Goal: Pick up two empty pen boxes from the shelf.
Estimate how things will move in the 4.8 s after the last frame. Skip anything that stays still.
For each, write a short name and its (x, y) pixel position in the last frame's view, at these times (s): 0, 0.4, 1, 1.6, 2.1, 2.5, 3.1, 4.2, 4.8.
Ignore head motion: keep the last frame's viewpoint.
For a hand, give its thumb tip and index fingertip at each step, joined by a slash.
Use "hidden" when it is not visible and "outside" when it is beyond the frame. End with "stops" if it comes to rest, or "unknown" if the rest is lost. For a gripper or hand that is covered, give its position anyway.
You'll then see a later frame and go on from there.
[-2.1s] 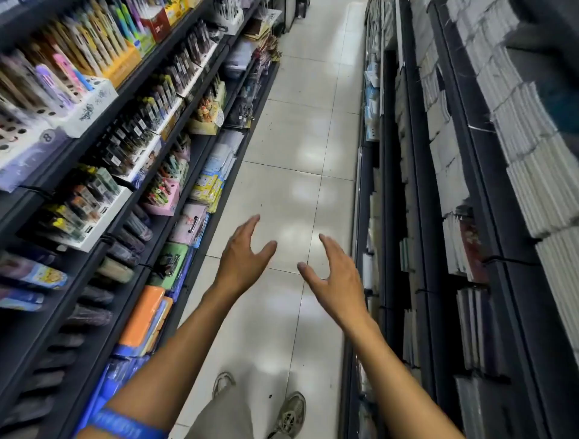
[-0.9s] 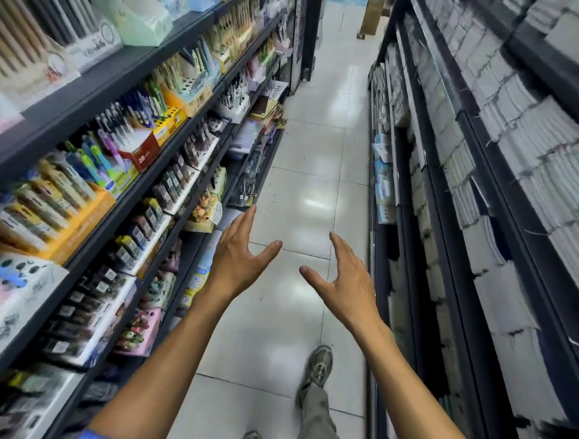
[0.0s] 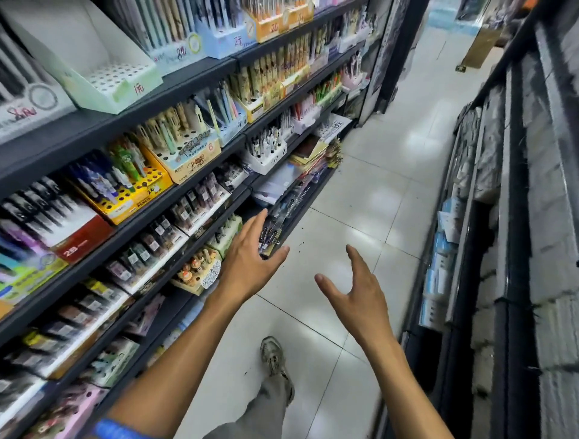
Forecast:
green and white pen display box: (90, 60) (90, 60) (90, 60) (90, 60) (100, 61) (110, 58) (42, 93) (28, 114) (34, 118)
blue and white pen display box: hidden hidden hidden hidden hidden hidden (89, 28) (97, 59) (123, 50)
left hand: (287, 239)/(264, 203) (271, 177)/(250, 155) (234, 155)/(206, 141) (182, 81)/(131, 55) (111, 72)/(74, 68) (104, 73)/(77, 59) (64, 110)/(11, 101) (50, 130)/(2, 138) (55, 134)/(13, 141)
right hand: (318, 267)/(347, 237) (297, 190)/(316, 168) (250, 156)/(255, 137) (217, 93)/(208, 67) (152, 75)/(151, 57) (159, 62)/(159, 52) (121, 69)/(102, 49) (127, 54)/(133, 52) (163, 60)/(160, 50)

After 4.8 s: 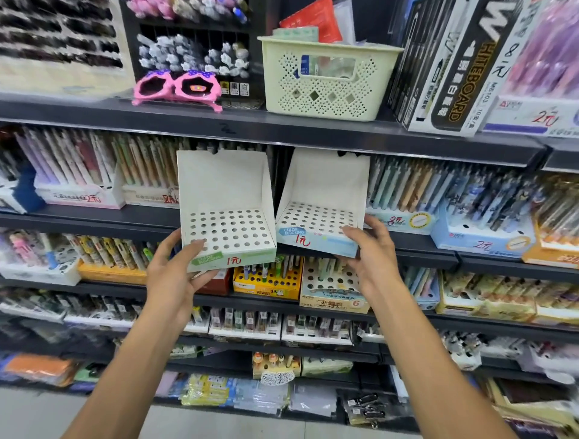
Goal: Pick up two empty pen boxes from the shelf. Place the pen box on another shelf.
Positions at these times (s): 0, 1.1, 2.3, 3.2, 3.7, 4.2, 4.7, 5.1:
green and white pen display box: (227, 215) (502, 363) outside outside outside outside outside outside
blue and white pen display box: (322, 206) outside outside outside outside outside outside outside
left hand: (203, 243)/(188, 229) (470, 368)/(457, 342) outside outside outside outside outside outside
right hand: (346, 231)/(359, 219) outside outside unknown

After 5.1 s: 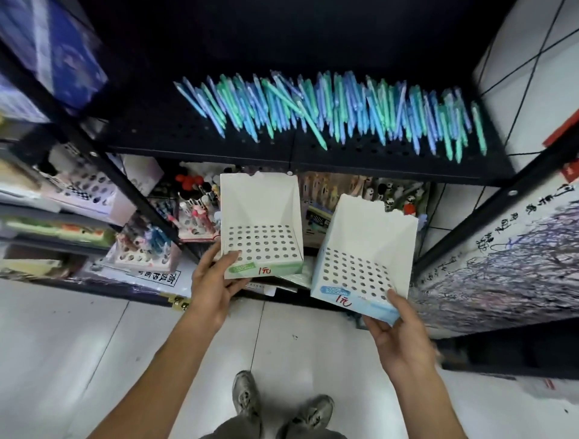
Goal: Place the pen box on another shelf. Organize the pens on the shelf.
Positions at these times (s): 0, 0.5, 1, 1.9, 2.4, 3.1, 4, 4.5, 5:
green and white pen display box: (261, 229) (241, 228) (150, 138) (126, 104) (113, 104) (115, 105) (108, 102) stops
blue and white pen display box: (365, 260) (338, 236) (259, 131) outside outside (179, 23) stops
pile of blue and green pens: (330, 109) (330, 109) (330, 109) (330, 109) (330, 109) (330, 109) (349, 109) (334, 122) (328, 121)
left hand: (238, 255)/(229, 242) (198, 257)/(195, 239) (93, 184)/(87, 169) (152, 131)/(89, 138) (158, 120)/(90, 136) (159, 119)/(89, 132) (245, 75)/(212, 51) (253, 93)/(223, 75) (273, 87)/(239, 69)
right hand: (383, 292)/(384, 287) (372, 274)/(373, 264) (314, 178)/(315, 176) (264, 30)/(282, 27) (199, 16)/(209, 13) (208, 40)/(219, 33) (270, 92)/(288, 54) (395, 90)/(426, 82) (392, 91)/(431, 78)

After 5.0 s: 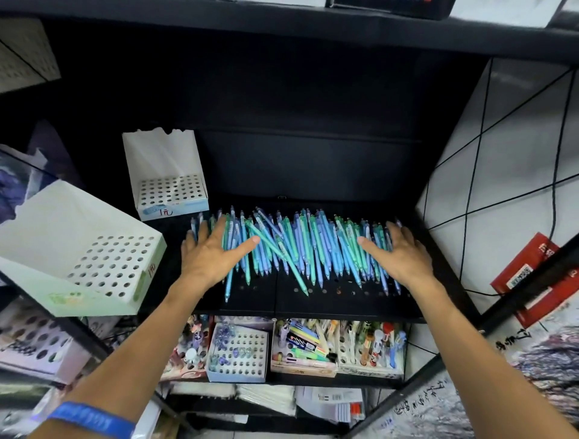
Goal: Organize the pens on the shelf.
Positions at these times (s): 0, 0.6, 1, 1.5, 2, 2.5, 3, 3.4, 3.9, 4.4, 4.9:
pile of blue and green pens: (303, 247) (302, 243) (305, 243) (311, 245) (308, 247) (308, 245) (302, 242) (304, 242) (313, 243) (315, 243) (311, 244)
periwinkle blue pen: hidden hidden hidden hidden hidden (272, 200) (247, 296) (247, 296) (247, 296) (255, 280) hidden
left hand: (256, 238)/(222, 215) (282, 246)/(248, 216) (268, 236)/(236, 213) (287, 204)/(270, 199) (285, 206)/(268, 201) (273, 194)/(254, 211) (256, 222)/(227, 208) (270, 230)/(238, 215) (270, 230)/(237, 216) (269, 230)/(237, 215) (272, 234)/(244, 211)
right hand: (360, 238)/(388, 221) (334, 245)/(362, 222) (342, 243)/(369, 219) (363, 233)/(381, 221) (365, 241)/(377, 224) (363, 240)/(375, 223) (342, 229)/(364, 215) (335, 234)/(362, 220) (257, 280)/(270, 292) (250, 290)/(265, 289) (343, 246)/(357, 260)

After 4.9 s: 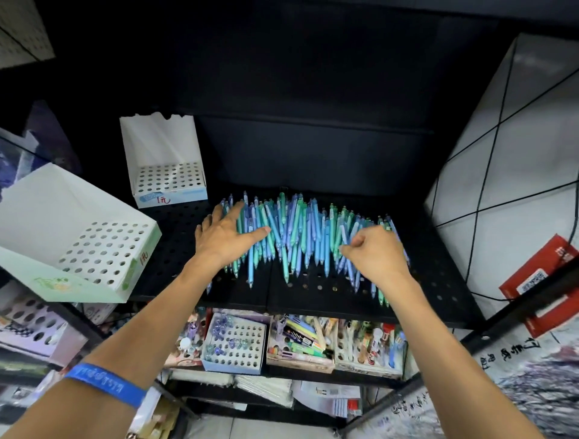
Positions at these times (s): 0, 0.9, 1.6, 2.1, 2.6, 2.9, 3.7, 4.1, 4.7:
light blue pen: hidden hidden (315, 200) (316, 195) (317, 191) (325, 179) (341, 183) (328, 186) (308, 198)
light blue pen: hidden hidden (271, 195) (272, 189) (275, 185) (277, 181) (282, 182) (264, 177) (224, 213)
left hand: (268, 226)/(242, 200) (289, 227)/(267, 200) (286, 224)/(261, 196) (278, 188)/(272, 188) (288, 182)/(274, 188) (282, 177)/(272, 197) (287, 182)/(279, 180) (266, 174)/(261, 170) (234, 206)/(227, 205)
right hand: (343, 241)/(356, 257) (323, 232)/(343, 211) (337, 221)/(356, 206) (315, 184)/(312, 183) (315, 189)/(312, 193) (325, 182)/(316, 177) (353, 190)/(342, 185) (339, 192)/(329, 186) (320, 205)/(310, 198)

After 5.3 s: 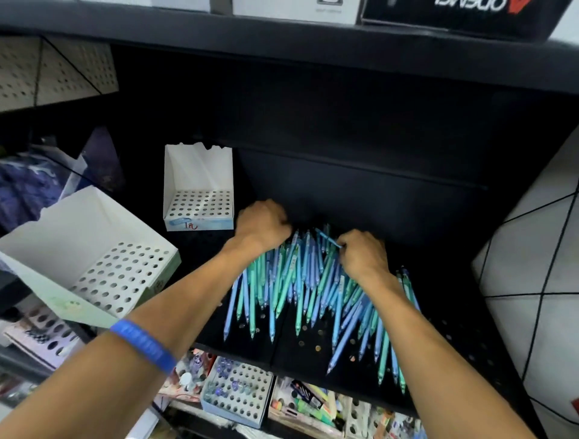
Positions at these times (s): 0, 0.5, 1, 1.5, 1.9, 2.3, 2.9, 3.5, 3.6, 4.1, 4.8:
pile of blue and green pens: (312, 285) (312, 285) (312, 285) (312, 285) (312, 285) (312, 285) (340, 299) (327, 295) (327, 293) (323, 295) (286, 356)
light blue pen: (337, 243) (342, 252) (404, 264) (413, 273) (423, 277) (449, 303) (438, 306) hidden hidden hidden hidden
green pen: hidden hidden (336, 232) (344, 231) (342, 226) (335, 263) (303, 255) hidden hidden hidden hidden
left hand: (286, 227)/(283, 228) (331, 232)/(320, 219) (336, 242)/(327, 231) (338, 241)/(338, 236) (345, 225)/(343, 214) (341, 271)/(334, 251) (320, 258)/(308, 241) (300, 273)/(280, 239) (300, 273)/(280, 239) (283, 264)/(263, 235) (170, 386)/(156, 319)
right hand: (346, 251)/(336, 245) (353, 260)/(341, 254) (412, 274)/(405, 269) (420, 286)/(415, 276) (427, 289)/(424, 280) (444, 316)/(447, 305) (421, 301)/(433, 286) (362, 290)/(389, 267) (362, 290)/(389, 267) (373, 280)/(401, 259) outside/(285, 358)

